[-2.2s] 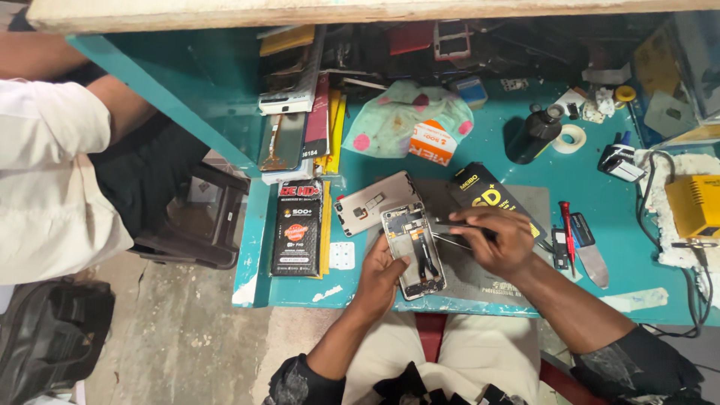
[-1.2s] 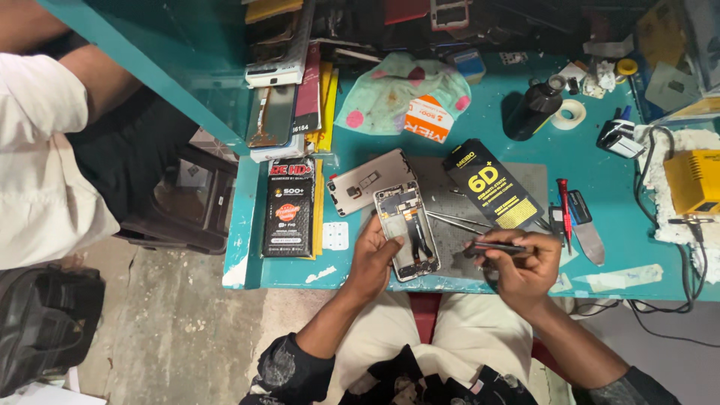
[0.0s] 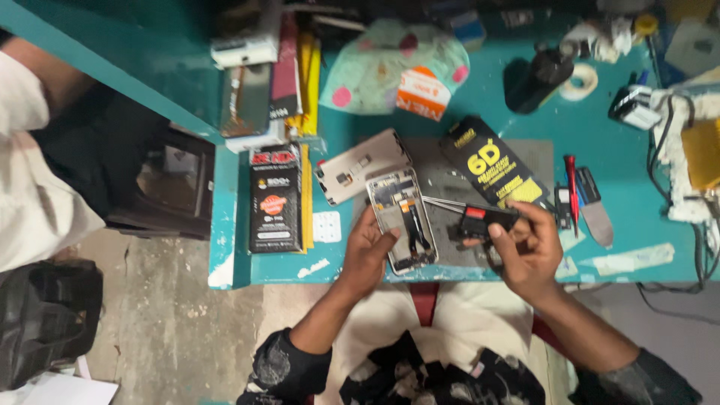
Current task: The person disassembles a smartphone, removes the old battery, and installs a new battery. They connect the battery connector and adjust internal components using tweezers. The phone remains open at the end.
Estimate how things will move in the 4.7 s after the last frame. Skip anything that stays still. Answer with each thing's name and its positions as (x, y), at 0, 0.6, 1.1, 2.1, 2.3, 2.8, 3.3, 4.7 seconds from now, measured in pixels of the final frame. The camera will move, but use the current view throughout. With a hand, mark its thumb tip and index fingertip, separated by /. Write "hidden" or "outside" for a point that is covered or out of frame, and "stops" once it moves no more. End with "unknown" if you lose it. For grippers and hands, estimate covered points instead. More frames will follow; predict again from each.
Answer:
black phone battery with red label: (489, 223) (485, 216) (487, 218) (503, 231) (502, 231) (502, 231) (490, 211) (502, 230)
left hand: (399, 230)/(399, 199) (398, 233)/(394, 199) (399, 234)/(395, 203) (405, 246)/(397, 211) (407, 248)/(399, 213) (408, 251)/(398, 215) (404, 254)/(396, 216) (404, 258)/(396, 214)
right hand: (495, 231)/(511, 202) (497, 223)/(504, 185) (488, 225)/(503, 193) (486, 234)/(509, 226) (487, 236)/(510, 227) (482, 267)/(514, 224) (487, 222)/(506, 197) (505, 223)/(514, 223)

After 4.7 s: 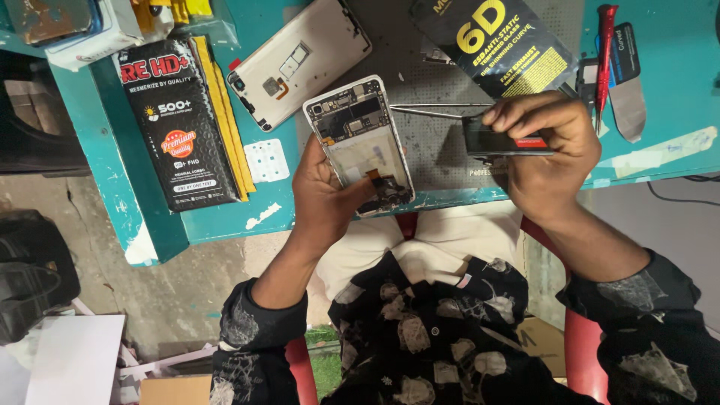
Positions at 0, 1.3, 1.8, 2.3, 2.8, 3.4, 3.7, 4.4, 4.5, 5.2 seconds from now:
opened white smartphone: (360, 146) (376, 141) (381, 142) (375, 143) (375, 143) (378, 145) (375, 142) (374, 143) (374, 143) (381, 144)
black phone battery with red label: (509, 137) (393, 151) (383, 166) (374, 162) (372, 166) (377, 165) (374, 164) (371, 157) (370, 157) (378, 151)
left hand: (374, 182)/(355, 124) (403, 194)/(364, 120) (403, 188)/(369, 129) (383, 178)/(363, 122) (385, 183)/(371, 132) (395, 194)/(373, 128) (394, 191)/(372, 129) (389, 178)/(371, 132) stops
right hand: (513, 125)/(527, 126) (414, 155)/(416, 125) (400, 172)/(405, 136) (402, 153)/(392, 121) (411, 161)/(401, 142) (406, 185)/(416, 167) (407, 181)/(409, 165) (417, 158)/(403, 151) (409, 158)/(399, 151) (405, 159)/(396, 117)

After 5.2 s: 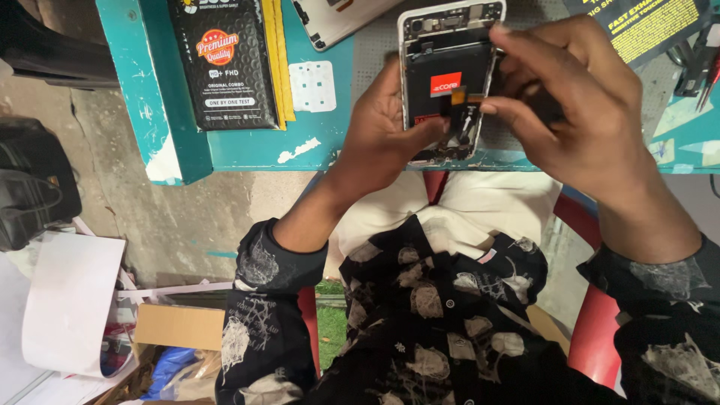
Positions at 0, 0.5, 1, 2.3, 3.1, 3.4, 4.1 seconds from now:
black phone battery with red label: (448, 90) (449, 94) (443, 109) (450, 106) (445, 113) stops
left hand: (450, 125)/(438, 64) (409, 76)/(442, 61) (406, 80)/(440, 64) (426, 103)/(439, 58) (422, 97)/(440, 76) (421, 97)/(439, 79) (420, 109)/(439, 85)
right hand: (481, 102)/(496, 39) (480, 109)/(486, 53) (473, 119)/(474, 73) (473, 109)/(466, 71) (469, 111)/(460, 76) (467, 114)/(461, 78) (470, 117)/(466, 84)

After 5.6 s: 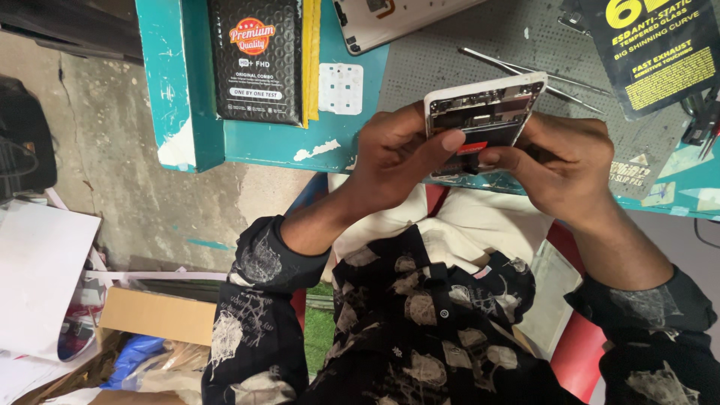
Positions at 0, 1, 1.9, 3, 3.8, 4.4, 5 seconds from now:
opened white smartphone: (480, 125) (478, 128) (478, 119) (475, 113) (492, 137) (490, 140) (489, 130)
black phone battery with red label: (474, 149) (472, 151) (472, 147) (470, 141) (481, 159) (480, 163) (484, 159)
left hand: (453, 142)/(470, 128) (454, 140)/(467, 119) (457, 131)/(471, 114) (452, 114)/(471, 98) (465, 151)/(469, 145) (464, 161)/(473, 149) (462, 138)/(479, 123)
right hand: (486, 149)/(488, 131) (491, 150)/(487, 131) (498, 143)/(493, 110) (502, 134)/(495, 101) (507, 134)/(499, 132) (510, 134)/(508, 146) (516, 126)/(498, 123)

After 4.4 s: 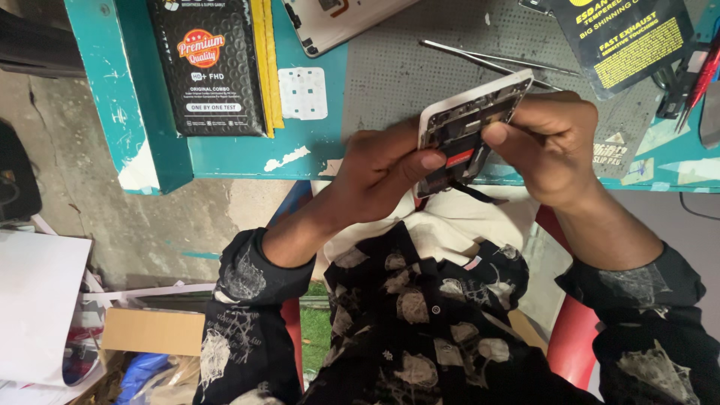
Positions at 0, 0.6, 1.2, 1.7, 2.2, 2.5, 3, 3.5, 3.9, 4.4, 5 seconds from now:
opened white smartphone: (467, 135) (463, 125) (456, 103) (474, 114) (474, 116) (475, 118) (477, 118) (479, 120) (477, 124) (481, 122) (454, 96)
black phone battery with red label: (458, 160) (461, 155) (458, 136) (467, 145) (466, 148) (467, 149) (469, 149) (469, 151) (466, 154) (468, 153) (460, 127)
left hand: (438, 161)/(449, 146) (433, 138)/(453, 119) (420, 121)/(448, 99) (439, 154)/(459, 119) (439, 156)/(460, 127) (440, 156)/(461, 122) (441, 157)/(460, 131) (443, 158)/(460, 132) (439, 162)/(463, 133) (441, 161)/(458, 136) (411, 124)/(442, 95)
right hand: (488, 127)/(488, 139) (493, 119)/(475, 115) (462, 147)/(465, 95) (484, 119)/(480, 108) (485, 138)/(479, 104) (468, 136)/(472, 108) (481, 124)/(479, 112) (485, 125)/(480, 119) (476, 132)/(477, 121) (485, 122)/(482, 119) (489, 113)/(481, 85)

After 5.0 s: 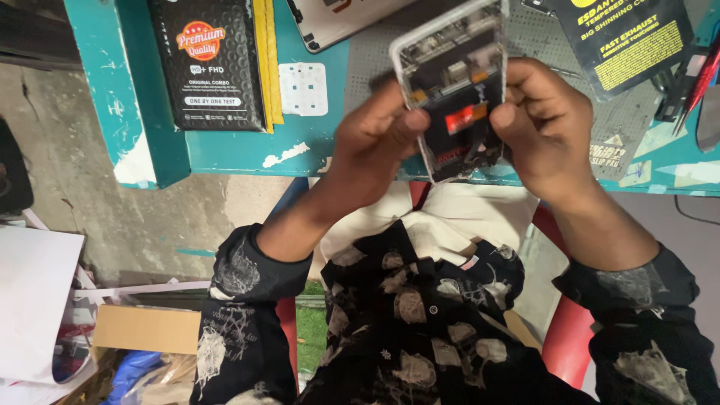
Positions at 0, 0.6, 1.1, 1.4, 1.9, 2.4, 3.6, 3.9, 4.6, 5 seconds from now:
opened white smartphone: (454, 92) (431, 65) (452, 76) (448, 84) (440, 93) (434, 89) (432, 88) (436, 89) (433, 89) (441, 102)
black phone battery with red label: (460, 124) (446, 87) (464, 95) (460, 103) (450, 110) (446, 108) (445, 109) (449, 110) (447, 112) (456, 125)
left hand: (411, 120)/(442, 91) (389, 94)/(382, 48) (413, 107)/(392, 54) (412, 118)/(395, 77) (413, 122)/(394, 99) (399, 105)/(386, 74) (390, 94)/(379, 61) (395, 100)/(383, 73) (408, 103)/(389, 59) (422, 119)/(404, 79)
right hand: (489, 110)/(481, 82) (488, 113)/(491, 61) (508, 96)/(513, 60) (498, 101)/(507, 66) (492, 105)/(507, 72) (491, 111)/(506, 74) (519, 101)/(505, 92) (518, 100)/(506, 96) (523, 99)/(507, 99) (519, 103)/(508, 118)

